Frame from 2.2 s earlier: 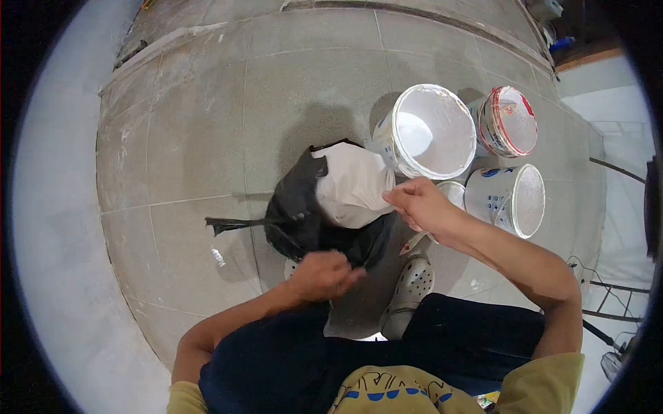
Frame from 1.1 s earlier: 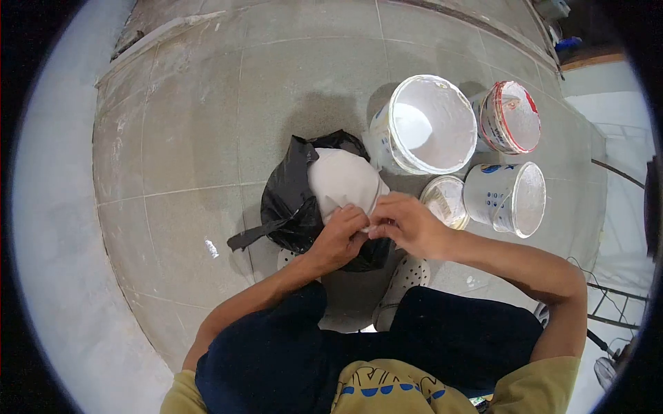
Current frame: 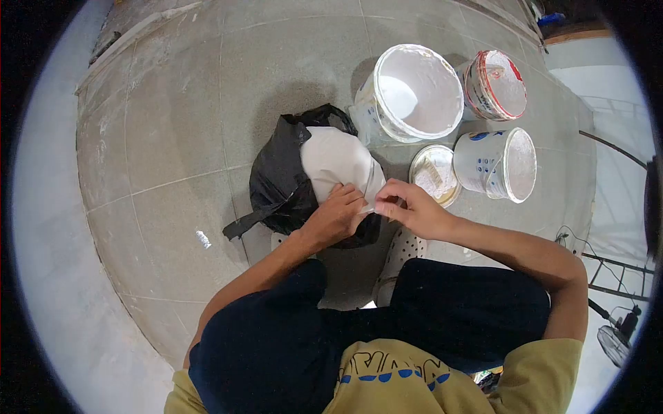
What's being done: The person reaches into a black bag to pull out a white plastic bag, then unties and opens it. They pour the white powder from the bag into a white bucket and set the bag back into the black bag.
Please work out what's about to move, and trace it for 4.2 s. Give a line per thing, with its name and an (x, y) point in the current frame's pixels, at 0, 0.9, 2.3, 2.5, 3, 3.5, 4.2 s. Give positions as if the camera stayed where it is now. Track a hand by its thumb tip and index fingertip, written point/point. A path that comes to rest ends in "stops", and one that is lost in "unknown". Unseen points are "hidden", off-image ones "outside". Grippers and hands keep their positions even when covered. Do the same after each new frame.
white plastic bag: (340, 166) (344, 166) (344, 176) (361, 200) (419, 236) (391, 206) (367, 196)
left hand: (364, 215)/(363, 205) (367, 212)/(367, 205) (323, 170)/(315, 183) (332, 185)/(320, 205) (510, 163)/(466, 216) (437, 112)/(423, 141) (435, 118)/(412, 126)
right hand: (379, 204)/(380, 202) (378, 211)/(377, 220) (406, 204)/(403, 168) (382, 191)/(363, 143) (418, 264)/(365, 185) (416, 234)/(357, 205) (384, 224)/(340, 215)

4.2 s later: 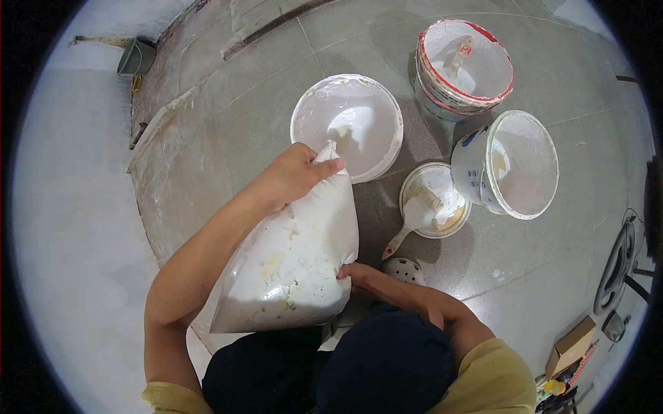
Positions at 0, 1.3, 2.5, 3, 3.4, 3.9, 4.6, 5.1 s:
white plastic bag: (296, 254) (294, 242) (277, 253) (271, 241) (278, 239) (262, 232) (274, 243) (259, 235)
left hand: (343, 161)/(331, 175) (325, 181)/(300, 166) (267, 250)/(254, 208) (256, 246)/(244, 197) (262, 248)/(251, 192) (237, 241)/(227, 184) (257, 249)/(247, 199) (231, 231)/(226, 185)
right hand: (329, 274)/(308, 263) (311, 268)/(296, 259) (312, 257)/(295, 254) (304, 255)/(285, 245) (304, 261)/(281, 246) (282, 258)/(259, 244) (291, 263)/(270, 251) (280, 267)/(269, 245)

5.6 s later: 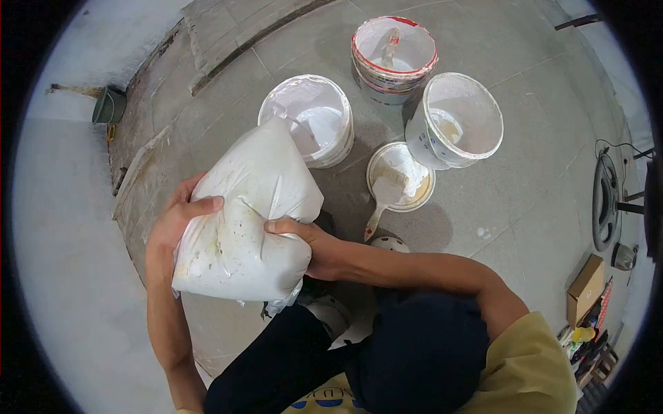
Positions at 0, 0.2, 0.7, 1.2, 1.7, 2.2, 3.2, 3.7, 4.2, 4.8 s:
white plastic bag: (251, 215) (256, 215) (255, 213) (259, 213) (260, 212) (258, 212) (264, 213) (260, 210) (263, 205) (259, 205)
left hand: (221, 200)/(214, 177) (229, 204)/(221, 176) (229, 200)/(217, 177) (235, 201)/(222, 175) (236, 201)/(226, 173) (235, 202)/(220, 176) (238, 206)/(239, 181) (235, 206)/(239, 183) (245, 206)/(238, 181) (245, 208)/(240, 186)

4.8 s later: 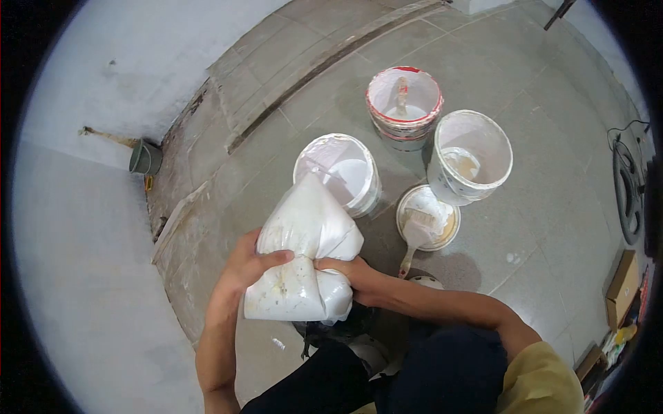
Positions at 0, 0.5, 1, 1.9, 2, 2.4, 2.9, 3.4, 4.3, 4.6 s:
white plastic bag: (302, 252) (305, 255) (308, 256) (312, 256) (312, 256) (315, 257) (318, 259) (318, 256) stops
left hand: (290, 254)/(284, 236) (292, 256)/(288, 236) (292, 256)/(289, 236) (294, 255)/(292, 236) (296, 255)/(293, 236) (299, 256)/(298, 238) (300, 257)/(301, 239) (302, 255)/(303, 239) stops
right hand: (315, 262)/(312, 251) (316, 264)/(315, 253) (319, 266)/(316, 252) (321, 266)/(321, 251) (321, 267)/(321, 251) (325, 266)/(325, 251) stops

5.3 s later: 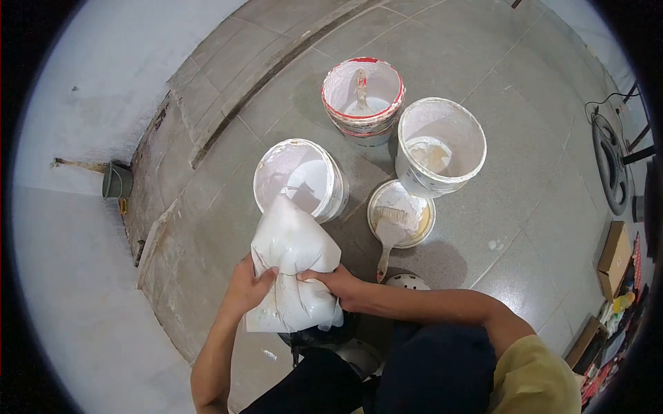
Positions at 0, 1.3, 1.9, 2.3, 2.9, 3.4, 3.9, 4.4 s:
left hand: (273, 268)/(270, 252) (274, 269)/(270, 253) (274, 270)/(270, 254) (273, 272)/(270, 257) (274, 276)/(272, 265) (266, 278)/(267, 270) (260, 276)/(260, 269) (258, 276)/(257, 275)
right hand: (298, 275)/(301, 263) (298, 276)/(302, 263) (298, 277)/(303, 263) (299, 279)/(304, 265) (301, 283)/(306, 269) (297, 287)/(299, 272) stops

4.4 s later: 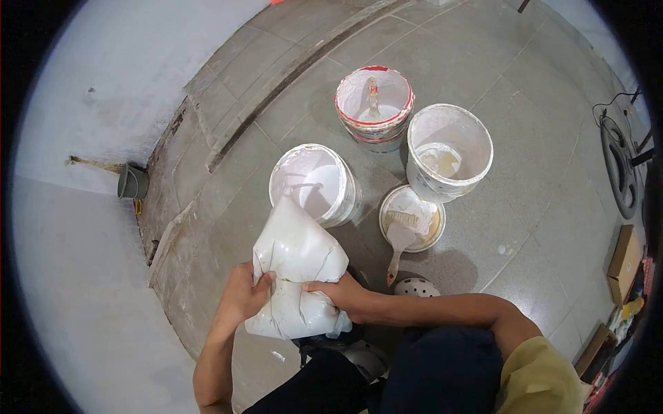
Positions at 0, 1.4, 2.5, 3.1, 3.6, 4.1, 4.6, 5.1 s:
white plastic bag: (297, 272) (310, 260) (308, 266) (311, 257) (315, 250) (316, 245) stops
left hand: (270, 273)/(269, 273) (285, 271)/(284, 267) (282, 271)/(283, 269) (287, 267)/(287, 265) (293, 262)/(295, 257) (297, 257)/(299, 251) (298, 251)/(300, 244) (300, 249)/(299, 244)

